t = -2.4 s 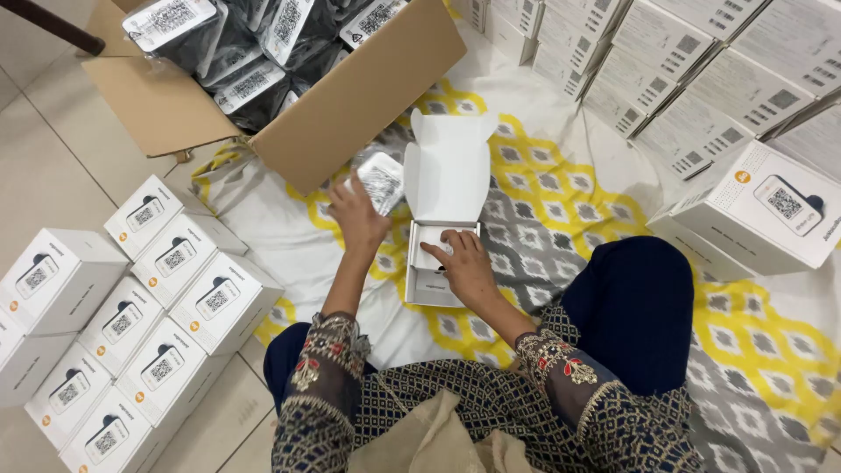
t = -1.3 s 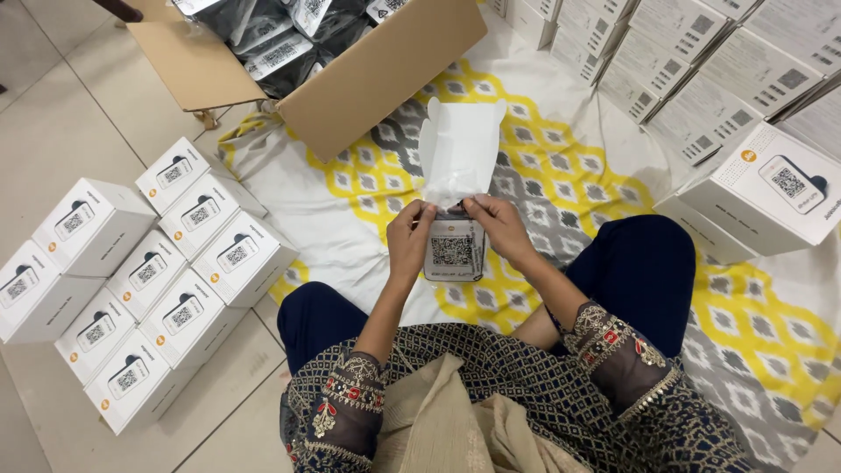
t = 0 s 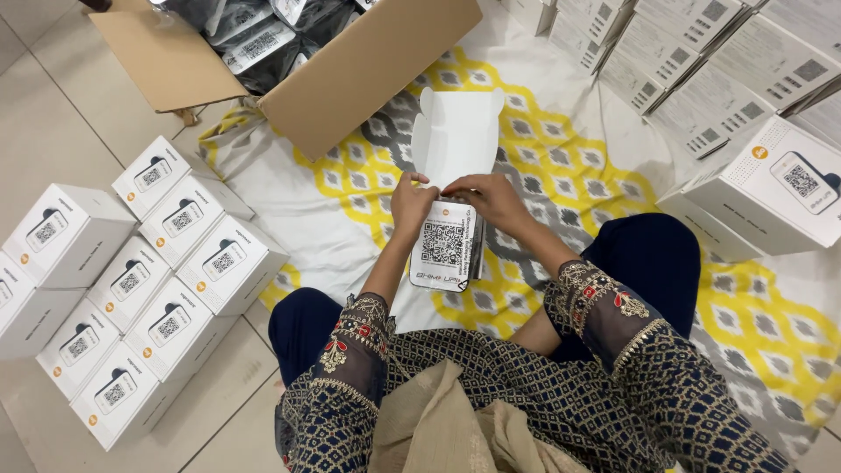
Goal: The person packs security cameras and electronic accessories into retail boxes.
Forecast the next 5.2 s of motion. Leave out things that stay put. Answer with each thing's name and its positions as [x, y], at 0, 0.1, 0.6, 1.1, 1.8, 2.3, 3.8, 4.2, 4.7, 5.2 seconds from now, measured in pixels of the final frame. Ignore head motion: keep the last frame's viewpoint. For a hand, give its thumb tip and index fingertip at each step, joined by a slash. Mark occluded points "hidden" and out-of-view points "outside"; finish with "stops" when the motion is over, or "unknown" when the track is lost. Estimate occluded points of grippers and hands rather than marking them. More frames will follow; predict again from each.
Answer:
white retail box with hinged lid: [449, 234] [449, 234] [449, 234] [449, 234] [443, 210] [453, 217] [451, 232] [439, 212] [432, 192] [430, 194]
plastic-wrapped QR code device: [443, 244] [442, 244] [448, 239] [454, 240] [446, 217] [455, 237] hidden hidden hidden hidden
left hand: [435, 191]/[423, 181] [431, 192]/[422, 183] [445, 205]/[427, 182] [450, 204]/[415, 187] [370, 164]/[397, 154] [401, 172]/[426, 174] [419, 217]/[415, 217] [391, 178]/[400, 191] [384, 157]/[404, 158] [385, 158]/[402, 161]
right hand: [457, 199]/[445, 187] [459, 192]/[449, 190] [457, 212]/[468, 198] [458, 227]/[467, 198] [503, 147]/[484, 150] [486, 158]/[470, 166] [469, 211]/[478, 205] [461, 164]/[460, 176] [449, 140]/[452, 159] [444, 142]/[454, 149]

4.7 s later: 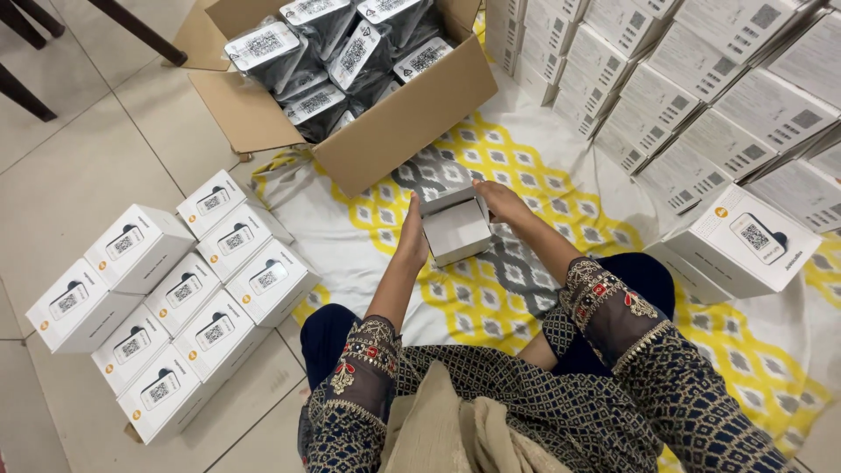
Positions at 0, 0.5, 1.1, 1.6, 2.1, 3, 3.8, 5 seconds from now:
white retail box with hinged lid: [455, 226] [453, 227] [452, 224] [427, 207] [283, 221] [189, 185] [188, 194] [188, 194]
plastic-wrapped QR code device: hidden hidden hidden hidden [347, 117] [347, 117] [327, 111] [335, 78]
left hand: [414, 193]/[429, 194] [414, 193]/[427, 197] [435, 226]/[415, 219] [397, 208]/[399, 204] [257, 229]/[267, 231] [165, 191]/[138, 185] [316, 124]/[306, 105] [329, 91]/[322, 59]
right hand: [474, 181]/[473, 197] [470, 182]/[477, 189] [479, 222]/[485, 200] [446, 183]/[460, 192] [298, 202]/[313, 191] [208, 169]/[207, 138] [318, 116]/[315, 105] [350, 100]/[360, 100]

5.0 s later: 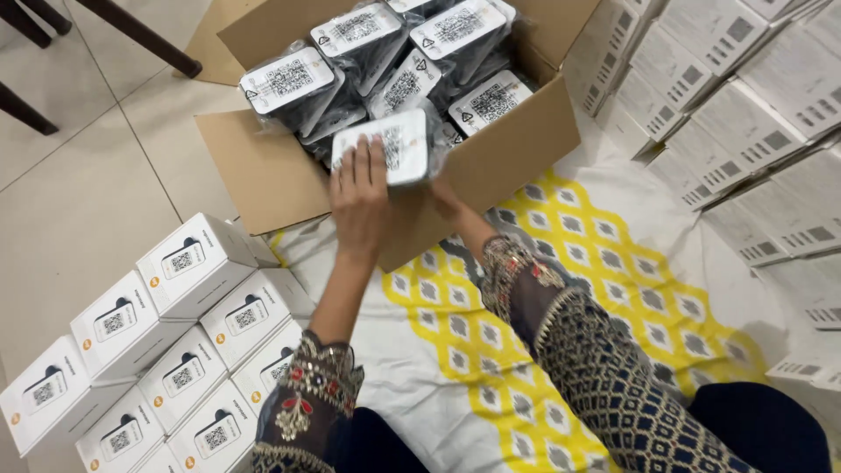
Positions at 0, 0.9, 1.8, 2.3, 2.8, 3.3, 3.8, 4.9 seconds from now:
white retail box with hinged lid: outside outside [753, 329] [557, 353] [542, 375] [537, 379] [536, 385] [570, 399]
plastic-wrapped QR code device: [382, 150] [503, 299] stops
left hand: [377, 176]/[370, 139] [695, 300]/[690, 265] [709, 286]/[671, 263] [487, 325]/[456, 313] [496, 335]/[511, 338] [483, 330]/[497, 344] [519, 409]/[492, 329] [555, 390]/[531, 348]
right hand: [398, 171]/[408, 166] [709, 295]/[733, 274] [730, 344]/[832, 336] [584, 360]/[625, 336] [584, 384]/[589, 348] [571, 439]/[555, 368] [566, 426]/[542, 352] [595, 372]/[589, 348]

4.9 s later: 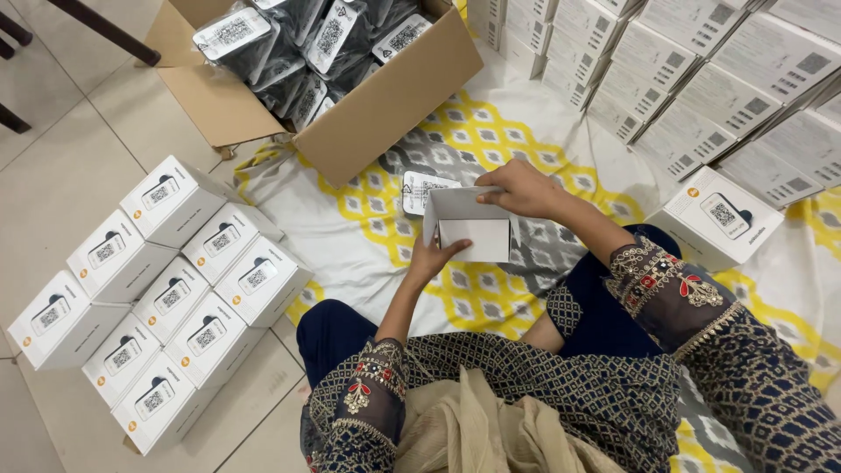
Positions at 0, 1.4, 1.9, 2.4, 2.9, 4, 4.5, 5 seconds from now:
left hand: [469, 242]/[452, 220] [462, 218]/[445, 200] [458, 221]/[444, 204] [453, 231]/[445, 219] [458, 229]/[430, 222] [461, 255]/[428, 235] [440, 247]/[431, 226] [432, 226]/[427, 226]
right hand: [480, 200]/[477, 188] [490, 193]/[485, 189] [492, 192]/[489, 191] [485, 201]/[483, 196] [480, 199]/[478, 195] [506, 126]/[495, 117] [464, 238]/[469, 230] [459, 216]/[460, 219]

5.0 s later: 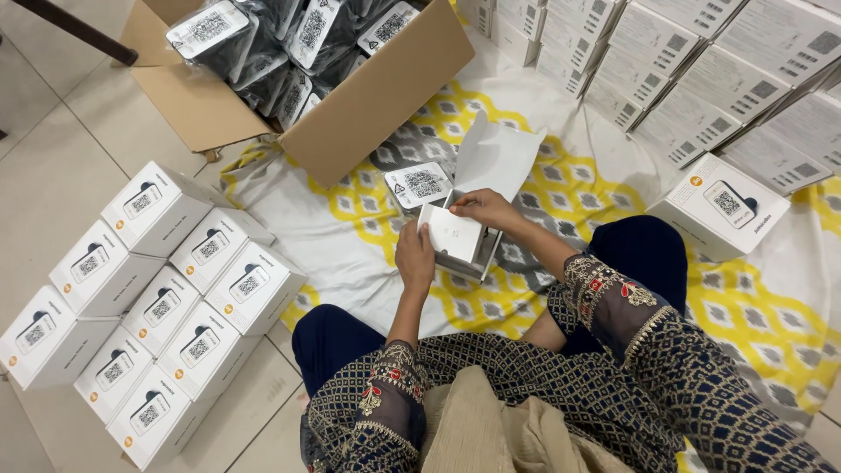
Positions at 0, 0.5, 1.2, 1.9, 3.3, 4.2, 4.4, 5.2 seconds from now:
left hand: [424, 225]/[419, 224] [429, 225]/[424, 228] [426, 224]/[420, 226] [435, 230]/[428, 224] [434, 233]/[429, 221] [440, 255]/[428, 212] [448, 259]/[424, 219] [446, 237]/[429, 207]
right hand: [451, 213]/[453, 216] [460, 212]/[460, 218] [463, 200]/[457, 209] [458, 226]/[462, 217] [448, 266]/[464, 226] [462, 257]/[458, 192] [466, 253]/[464, 194] [481, 232]/[507, 196]

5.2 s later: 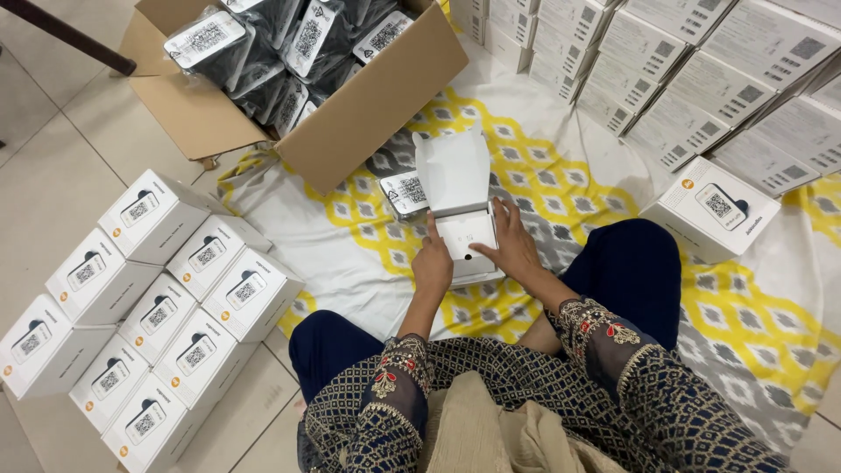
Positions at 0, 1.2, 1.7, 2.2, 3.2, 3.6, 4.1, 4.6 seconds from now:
white retail box with hinged lid: [467, 243] [459, 237] [457, 238] [459, 239] [457, 242] [450, 240] [451, 234] [460, 236]
plastic-wrapped QR code device: [407, 192] [407, 192] [407, 192] [407, 192] [399, 217] [441, 233] [452, 240] [458, 241]
left hand: [442, 242]/[424, 212] [465, 236]/[420, 209] [443, 252]/[422, 215] [457, 253]/[422, 213] [426, 244]/[364, 223] [467, 254]/[408, 234] [484, 249]/[420, 236] [470, 234]/[425, 219]
right hand: [476, 237]/[502, 201] [465, 249]/[462, 209] [479, 247]/[482, 206] [487, 237]/[483, 203] [493, 232]/[483, 199] [480, 245]/[482, 236] [486, 240]/[488, 231] [482, 204]/[481, 202]

